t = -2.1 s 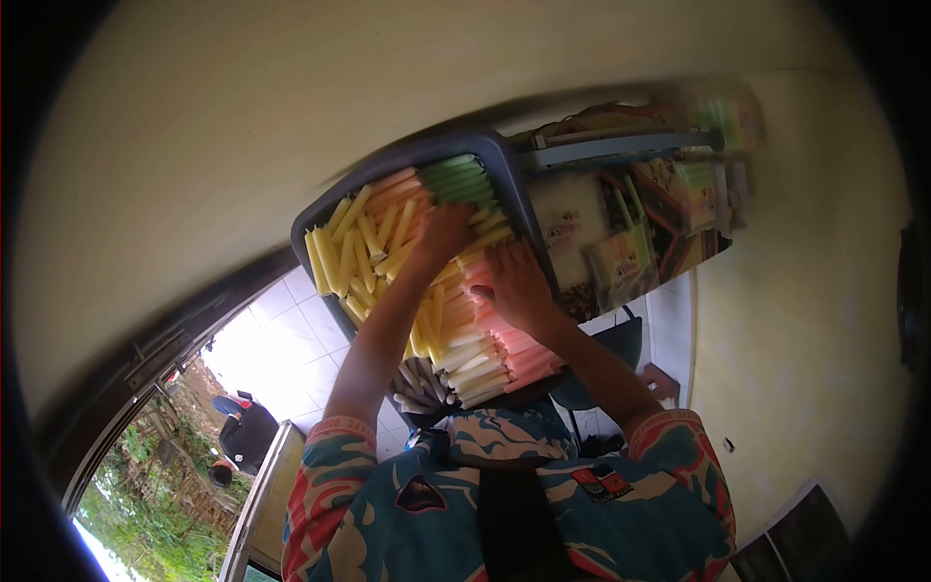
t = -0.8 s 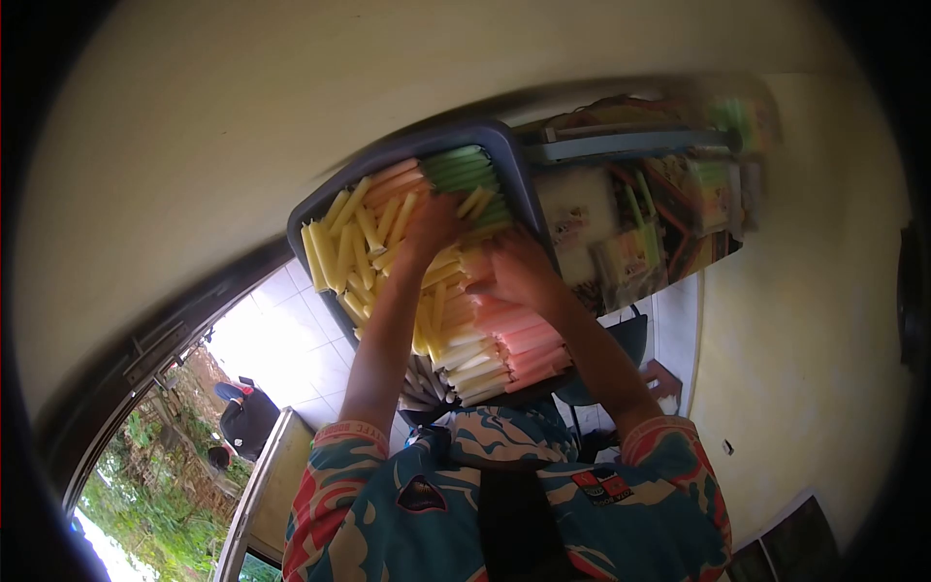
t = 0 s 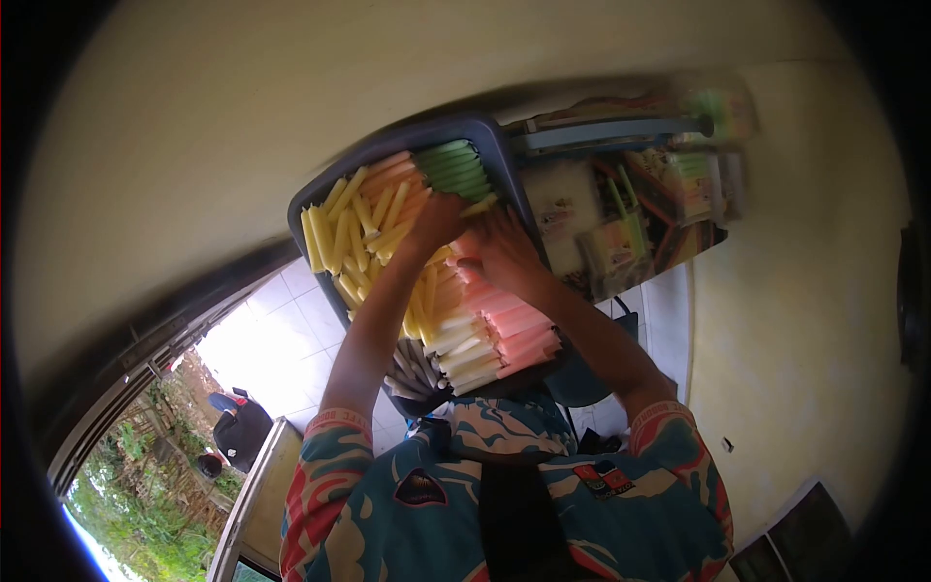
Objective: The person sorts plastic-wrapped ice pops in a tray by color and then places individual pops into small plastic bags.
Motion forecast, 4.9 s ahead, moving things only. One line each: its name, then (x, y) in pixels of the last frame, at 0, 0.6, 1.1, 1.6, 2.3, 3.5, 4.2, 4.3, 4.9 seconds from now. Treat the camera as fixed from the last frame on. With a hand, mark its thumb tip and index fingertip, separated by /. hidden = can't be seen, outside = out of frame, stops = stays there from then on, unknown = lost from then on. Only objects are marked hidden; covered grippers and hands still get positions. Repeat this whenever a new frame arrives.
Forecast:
yellow ice pop: hidden hidden hidden hidden hidden hidden (395, 305) (391, 309) (429, 360)
yellow ice pop: (477, 207) (479, 218) hidden hidden (481, 213) (478, 233) stops
left hand: (474, 214)/(482, 193) (464, 223)/(466, 215) (466, 230)/(464, 224) (466, 231)/(462, 229) (460, 224)/(460, 223) (449, 237)/(460, 219) (399, 315)/(389, 305) (393, 322)/(384, 314) (417, 369)/(430, 335)
right hand: (459, 261)/(475, 215) (475, 185)/(475, 190) (469, 196)/(472, 198) (464, 201)/(464, 199) (492, 162)/(490, 155) (476, 210)/(481, 209) (487, 219)/(485, 220) (487, 216)/(477, 212) (571, 385)/(565, 391)

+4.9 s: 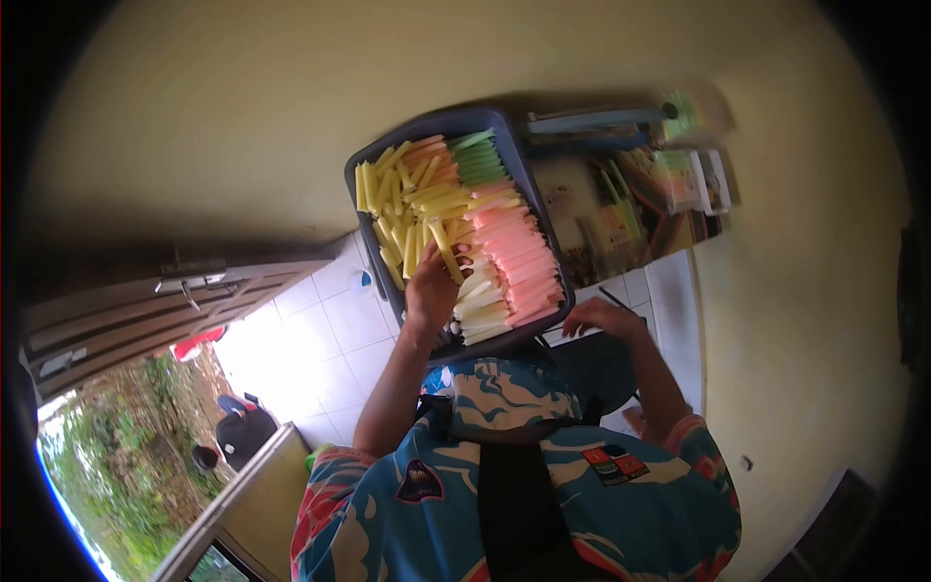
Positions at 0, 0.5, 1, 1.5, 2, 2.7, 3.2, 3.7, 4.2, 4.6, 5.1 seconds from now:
yellow ice pop: (445, 252) (464, 315) (501, 318) (555, 304) (591, 259) (581, 265) (570, 263) (567, 247) stops
left hand: (434, 255)/(448, 231) (458, 310)/(475, 299) (499, 333)/(502, 300) (559, 304)/(564, 297) (604, 264)/(599, 262) (597, 269)/(581, 262) (574, 272)/(565, 259) (576, 257)/(564, 244) (576, 259)/(562, 248) stops
right hand: (573, 317)/(569, 331) (543, 390)/(528, 396) (572, 390)/(565, 386) (622, 332)/(612, 330) (653, 256)/(651, 252) (641, 243)/(643, 243) (645, 246)/(645, 247) (648, 239)/(649, 238) (473, 154)/(459, 142) (436, 148)/(432, 144) (436, 146)/(435, 137)

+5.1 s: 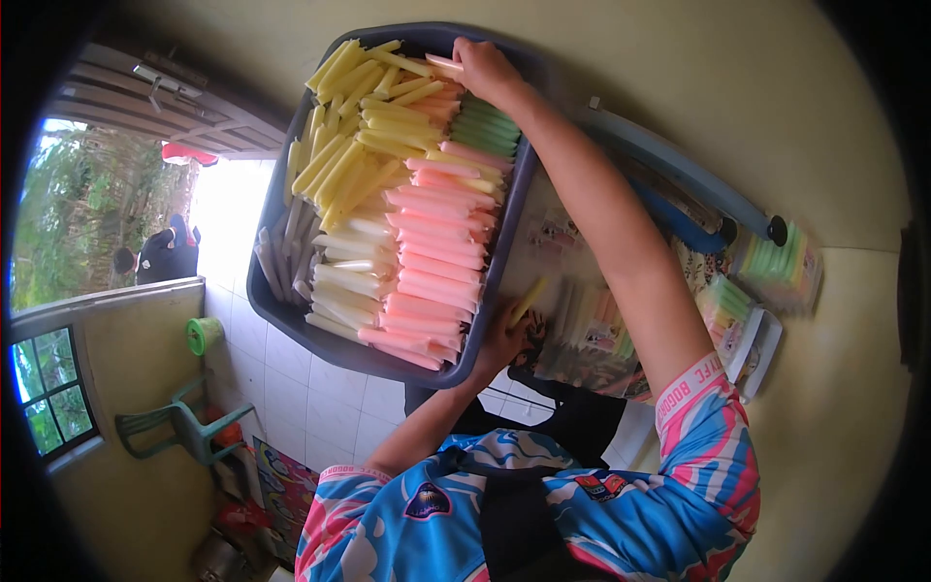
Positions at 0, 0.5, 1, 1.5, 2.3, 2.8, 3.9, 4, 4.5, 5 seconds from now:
orange ice pop: (448, 64) (565, 80) (683, 349) (626, 404) (602, 433) (606, 431) (603, 409) (611, 401) (625, 392) (633, 375)
orange ice pop: (451, 76) (567, 107) (658, 349) (603, 404) (588, 389) (581, 391) (581, 391) (581, 392) (586, 396) (603, 394)
left hand: (526, 322)/(519, 302) (528, 320)/(516, 303) (544, 350)/(542, 339) (594, 405)/(601, 388) (580, 395)/(594, 385) (578, 392)/(587, 384) (587, 393)/(587, 388) (586, 394)/(587, 389) (588, 404)/(594, 392) (600, 392)/(606, 388)
right hand: (454, 70)/(460, 59) (608, 102)/(619, 88) (685, 370)/(696, 355) (628, 415)/(636, 404) (607, 441)/(610, 430) (610, 441)/(613, 431) (593, 416)/(598, 422) (599, 408)/(603, 415) (611, 405)/(622, 405) (618, 398)/(631, 388)

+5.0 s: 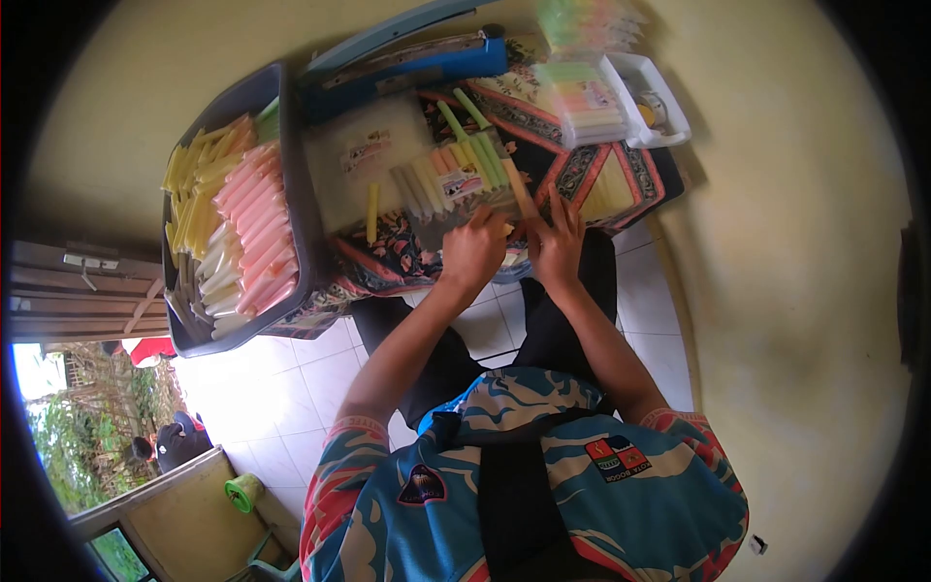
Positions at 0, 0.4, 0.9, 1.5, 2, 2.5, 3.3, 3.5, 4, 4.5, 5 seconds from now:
orange ice pop: (519, 191) (518, 184) (503, 160) stops
orange ice pop: (506, 230) (505, 230) (504, 235) (468, 243) (540, 253) (545, 245) (552, 233) (558, 243) (539, 258) (511, 254) (516, 208)
left hand: (499, 230)/(504, 221) (499, 232)/(506, 219) (497, 235)/(509, 221) (477, 210)/(498, 222) (509, 231)/(497, 212) (547, 259)/(543, 244) (517, 254)/(514, 225) (490, 249)/(492, 227) (477, 241)/(480, 228) (480, 227)/(474, 225) (482, 229)/(476, 227)
right hand: (535, 227)/(528, 202) (530, 226)/(533, 209) (512, 218)/(524, 182) (516, 275)/(520, 247) (566, 269)/(568, 255) (560, 254)/(565, 236) (564, 261)/(565, 245) (572, 271)/(574, 257) (568, 274)/(568, 259) (532, 284)/(533, 271) (527, 241)/(530, 233)

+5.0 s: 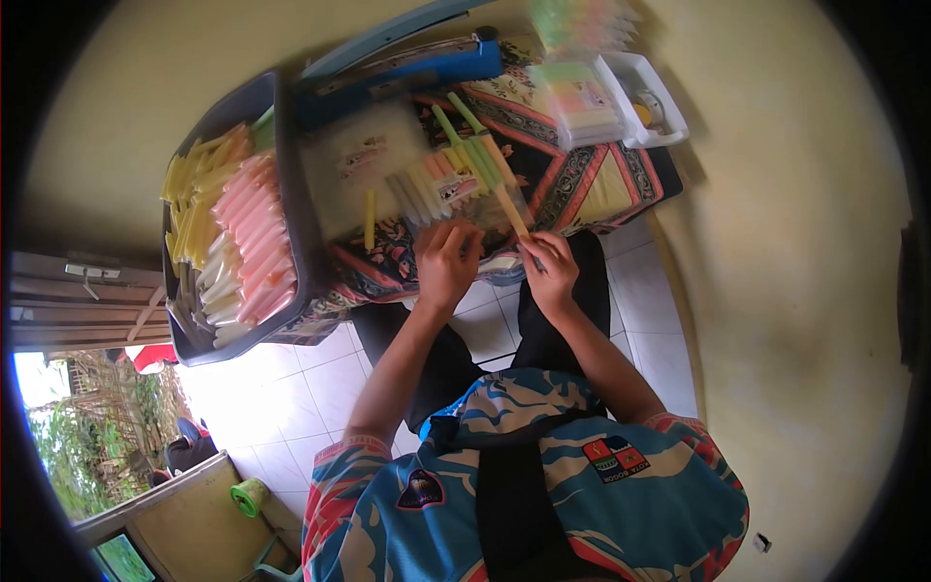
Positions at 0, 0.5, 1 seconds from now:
orange ice pop: (512, 212) (507, 187) (505, 182)
left hand: (478, 234)/(472, 233) (489, 234)/(488, 221) (493, 226)/(493, 219)
right hand: (524, 245)/(527, 237) (521, 223)/(526, 214) (524, 219)/(519, 201)

